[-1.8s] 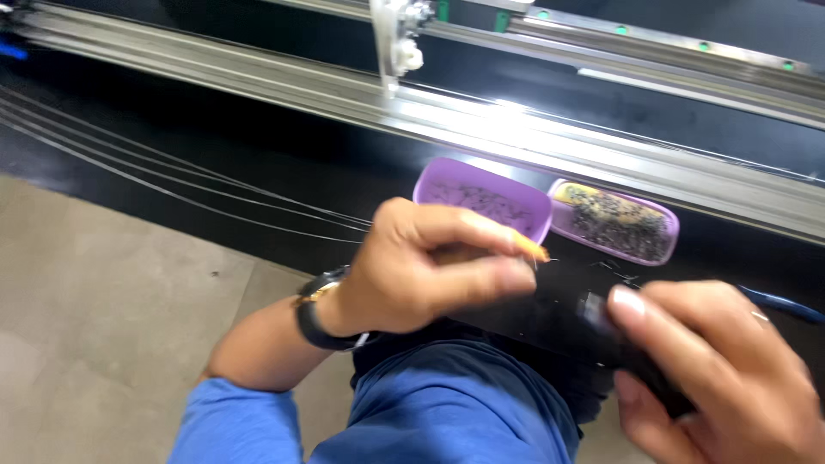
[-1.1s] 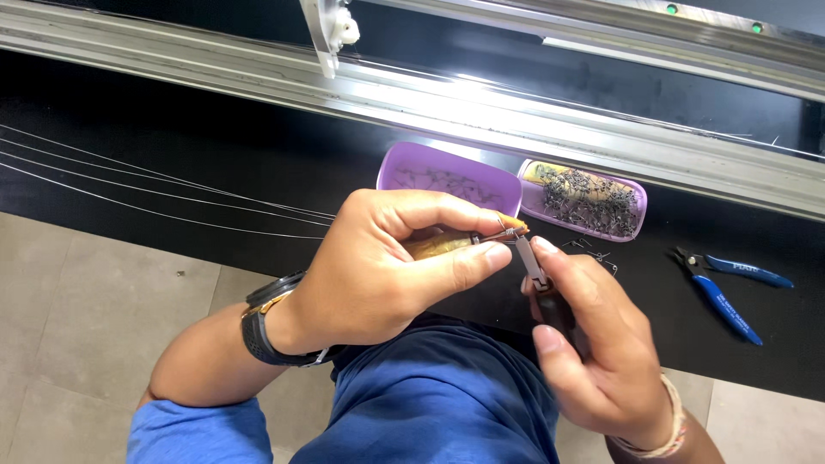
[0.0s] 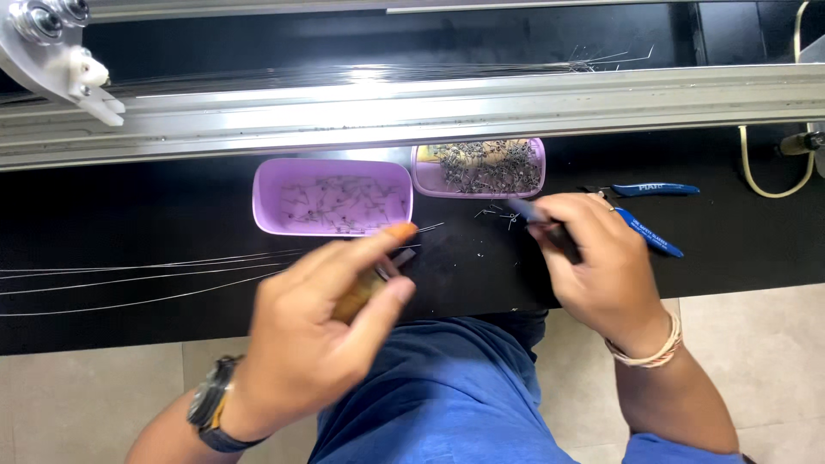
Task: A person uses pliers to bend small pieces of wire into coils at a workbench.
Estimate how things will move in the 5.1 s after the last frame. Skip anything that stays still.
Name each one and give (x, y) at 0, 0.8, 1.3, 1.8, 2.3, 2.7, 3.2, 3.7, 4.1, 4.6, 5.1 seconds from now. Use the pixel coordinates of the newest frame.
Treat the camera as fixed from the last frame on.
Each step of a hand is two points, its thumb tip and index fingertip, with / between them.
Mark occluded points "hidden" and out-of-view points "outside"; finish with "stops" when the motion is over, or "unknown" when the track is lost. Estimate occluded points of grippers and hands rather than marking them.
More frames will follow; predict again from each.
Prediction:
black-handled flat-nose pliers: (554, 232) (582, 331) (609, 340) (550, 343) (552, 276) (499, 308) (498, 321) (492, 324) (504, 325) (478, 316) (483, 333)
wooden-handled coiling tool: (361, 290) (443, 325) (422, 325) (421, 337) (395, 322) (334, 326) (334, 335) (336, 334) (337, 341) (345, 323) (326, 334)
small wire piece: hidden (502, 271) (484, 282) (470, 311) (462, 293) (412, 273) (428, 284) (429, 286) (436, 293) (413, 264) (415, 283)
left hand: (402, 286)/(405, 230) (496, 324)/(498, 262) (477, 322)/(493, 276) (470, 334)/(453, 277) (455, 329)/(460, 284) (405, 321)/(398, 264) (399, 340)/(404, 290) (399, 341)/(403, 296) (405, 345)/(409, 301) (390, 318)/(381, 303) (381, 336)/(396, 284)
right hand: (543, 226)/(533, 217) (532, 299)/(557, 308) (537, 302)/(573, 315) (518, 324)/(498, 317) (514, 308)/(509, 251) (496, 331)/(504, 258) (506, 348)/(479, 273) (504, 359)/(478, 274) (515, 361)/(483, 279) (473, 344)/(469, 279) (505, 370)/(451, 285)

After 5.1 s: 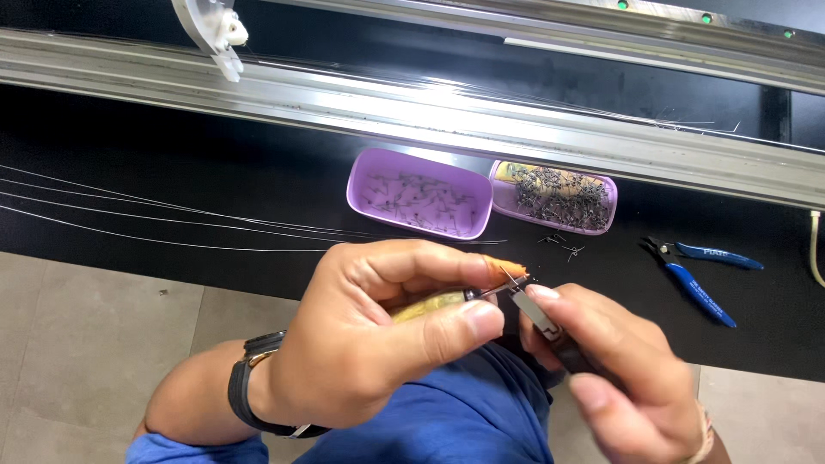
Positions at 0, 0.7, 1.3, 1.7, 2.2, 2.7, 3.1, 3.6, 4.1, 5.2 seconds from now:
black-handled flat-nose pliers: (562, 345) (560, 347) (599, 358) (559, 380) (534, 386) (567, 341) (538, 306) (551, 291) (608, 259) (581, 268)
wooden-handled coiling tool: (436, 305) (439, 306) (412, 303) (403, 296) (393, 288) (382, 280) (401, 258) (407, 247) (387, 237) (470, 301)
small wire piece: (514, 282) (516, 284) (477, 285) (404, 391) (422, 414) (457, 281) (474, 242) (471, 229) hidden hidden
left hand: (490, 319)/(507, 276) (500, 314)/(506, 284) (478, 320)/(469, 287) (405, 404)/(416, 368) (412, 430)/(419, 394) (454, 304)/(456, 274) (461, 270)/(470, 241) (465, 250)/(473, 220) (420, 229)/(427, 168) (502, 311)/(525, 261)
right hand: (579, 384)/(536, 295) (557, 374)/(547, 298) (591, 387)/(580, 306) (542, 375)/(517, 389) (502, 377)/(480, 394) (565, 366)/(552, 308) (536, 335)/(523, 256) (531, 334)/(542, 239) (613, 260)/(595, 241) (585, 269)/(563, 250)

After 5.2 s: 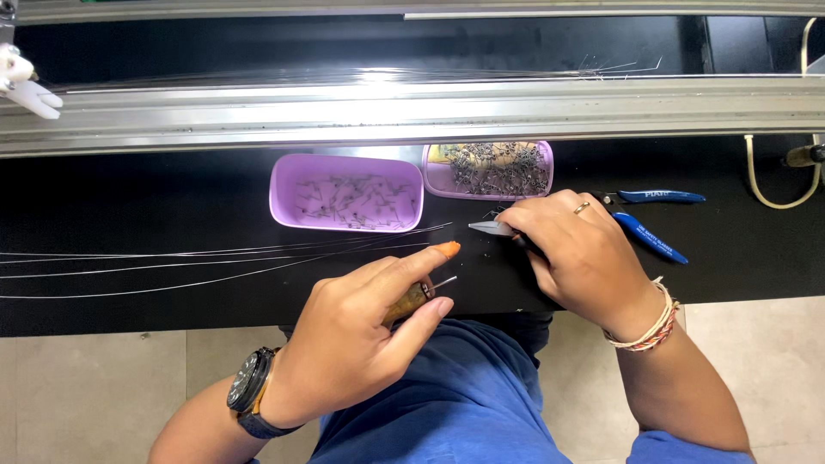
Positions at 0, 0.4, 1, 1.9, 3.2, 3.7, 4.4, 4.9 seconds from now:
black-handled flat-nose pliers: (526, 238) (532, 233) (555, 241) (546, 250) (495, 276) (524, 321) (503, 321) (515, 308)
wooden-handled coiling tool: (407, 300) (413, 299) (461, 289) (452, 288) (364, 283) (357, 308) stops
small wire piece: hidden hidden (526, 264) (509, 271) (446, 249) (453, 276) (450, 274) (448, 263)
left hand: (442, 303)/(454, 249) (450, 304)/(459, 249) (489, 295)/(512, 273) (462, 299)/(501, 278) (425, 293)/(425, 252) (418, 321)/(423, 278) (413, 324)/(419, 280) (424, 305)/(425, 262)
right hand: (531, 238)/(505, 224) (531, 233)/(510, 218) (534, 265)/(529, 225) (517, 272)/(519, 234) (484, 306)/(500, 247) (552, 353)/(496, 280) (508, 354)/(485, 271) (521, 363)/(500, 251)

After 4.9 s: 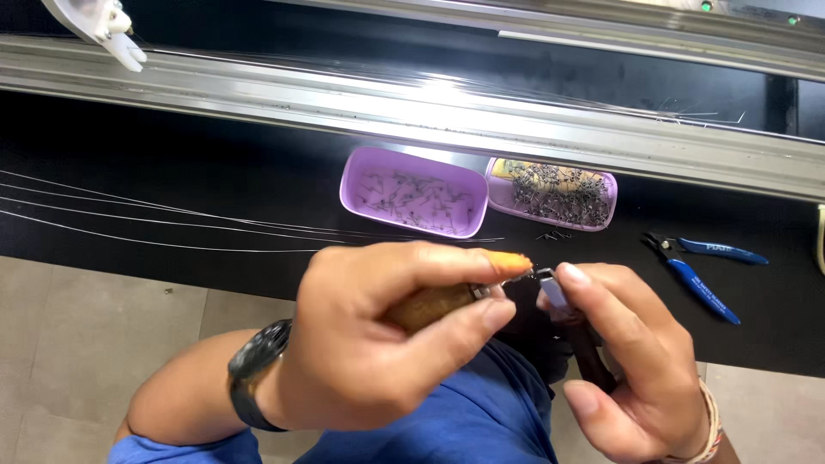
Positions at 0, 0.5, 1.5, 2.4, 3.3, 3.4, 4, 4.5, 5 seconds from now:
black-handled flat-nose pliers: (576, 333) (543, 324) (557, 350) (615, 353) (512, 384) (516, 385) (536, 298) (532, 303) (638, 257)
wooden-handled coiling tool: (436, 304) (465, 287) (420, 305) (404, 310) hidden hidden (383, 256) (393, 263) (364, 228)
small wire piece: (522, 276) (510, 263) (508, 283) (476, 289) (402, 407) (406, 408) (450, 237) (468, 245) hidden
left hand: (505, 310)/(512, 270) (485, 323)/(500, 289) (482, 324)/(495, 285) (477, 314)/(469, 283) (391, 425)/(405, 390) (394, 428)/(405, 391) (442, 266)/(454, 229) (454, 274)/(463, 244) (392, 211)/(406, 154)
right hand: (575, 388)/(568, 274) (528, 349)/(556, 291) (555, 389)/(546, 301) (607, 385)/(601, 301) (490, 366)/(454, 387) (499, 363)/(457, 386) (536, 326)/(525, 248) (538, 329)/(512, 260) (618, 250)/(614, 237)

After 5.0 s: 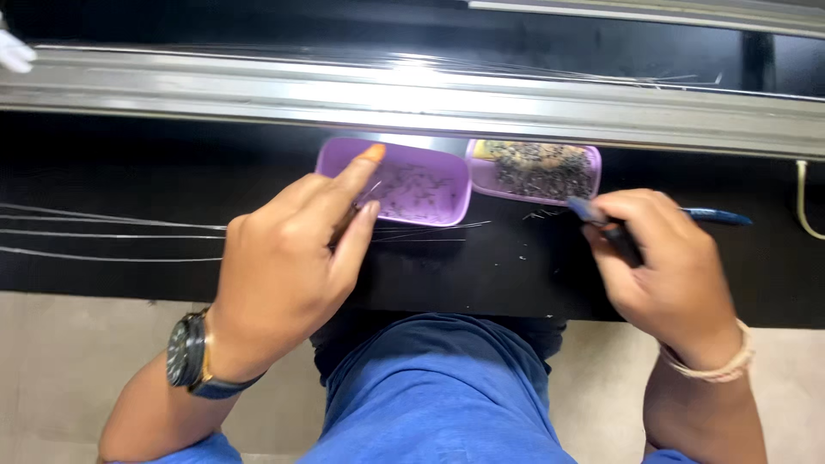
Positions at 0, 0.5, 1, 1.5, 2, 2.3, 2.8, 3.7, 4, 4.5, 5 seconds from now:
black-handled flat-nose pliers: (616, 233) (540, 234) (570, 234) (644, 287) (573, 339) (606, 338) (597, 306) (526, 285) (549, 321) (548, 317) (542, 309)
wooden-handled coiling tool: (342, 226) (394, 260) (432, 284) (497, 314) (480, 297) (478, 306) (472, 313) (411, 280) (405, 295) stops
small wire piece: hidden hidden hidden (560, 265) (533, 250) (535, 274) (527, 296) (487, 248) (483, 270) (489, 274) (482, 231)
left hand: (368, 206)/(377, 147) (425, 248)/(435, 199) (470, 285)/(481, 230) (544, 310)/(548, 258) (527, 287)/(539, 237) (527, 305)/(536, 272) (521, 311)/(537, 282) (468, 287)/(481, 232) (462, 308)/(473, 262) (468, 311)/(476, 268) (472, 273)/(471, 255)
right hand: (596, 227)/(592, 215) (546, 231)/(528, 219) (547, 231)/(543, 217) (573, 270)/(613, 264) (547, 309)/(561, 303) (579, 324)/(574, 297) (545, 280)/(554, 271) (517, 308)/(533, 252) (574, 350)/(517, 272) (552, 345)/(534, 272) (528, 329)/(543, 267)

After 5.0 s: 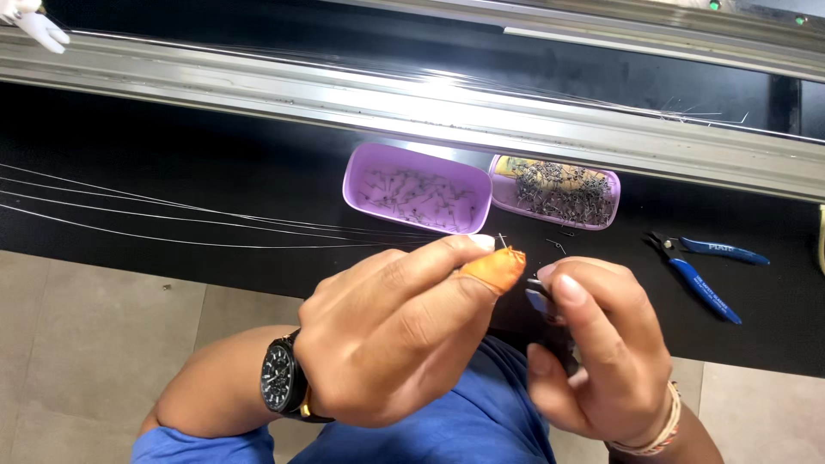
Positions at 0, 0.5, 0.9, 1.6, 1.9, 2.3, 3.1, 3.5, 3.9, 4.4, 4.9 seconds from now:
black-handled flat-nose pliers: (558, 329) (545, 320) (569, 344) (550, 343) (564, 337) (572, 360) (518, 388) (559, 311) (523, 304) (643, 267) (569, 255)
wooden-handled coiling tool: (429, 304) (429, 302) (430, 301) (425, 290) (424, 287) hidden hidden (367, 261) (391, 264) (366, 235) (406, 258)
small wire piece: (505, 245) (514, 253) (513, 280) (513, 282) (499, 277) (414, 341) (407, 414) (448, 252) (469, 242) hidden hidden
left hand: (494, 287)/(497, 269) (491, 307)/(501, 275) (487, 323)/(515, 280) (492, 299)/(494, 282) (488, 308)/(488, 271) (429, 352)/(412, 324) (392, 425)/(408, 386) (435, 281)/(439, 248) (451, 275)/(462, 245) (417, 218)/(427, 178) (437, 252)/(447, 205)
right hand: (542, 347)/(565, 286) (524, 329)/(551, 284) (589, 381)/(538, 297) (549, 371)/(535, 297) (563, 389)/(544, 288) (572, 378)/(553, 344) (501, 359)/(459, 390) (555, 340)/(545, 267) (524, 332)/(509, 256) (601, 269)/(612, 220) (576, 264)/(558, 240)

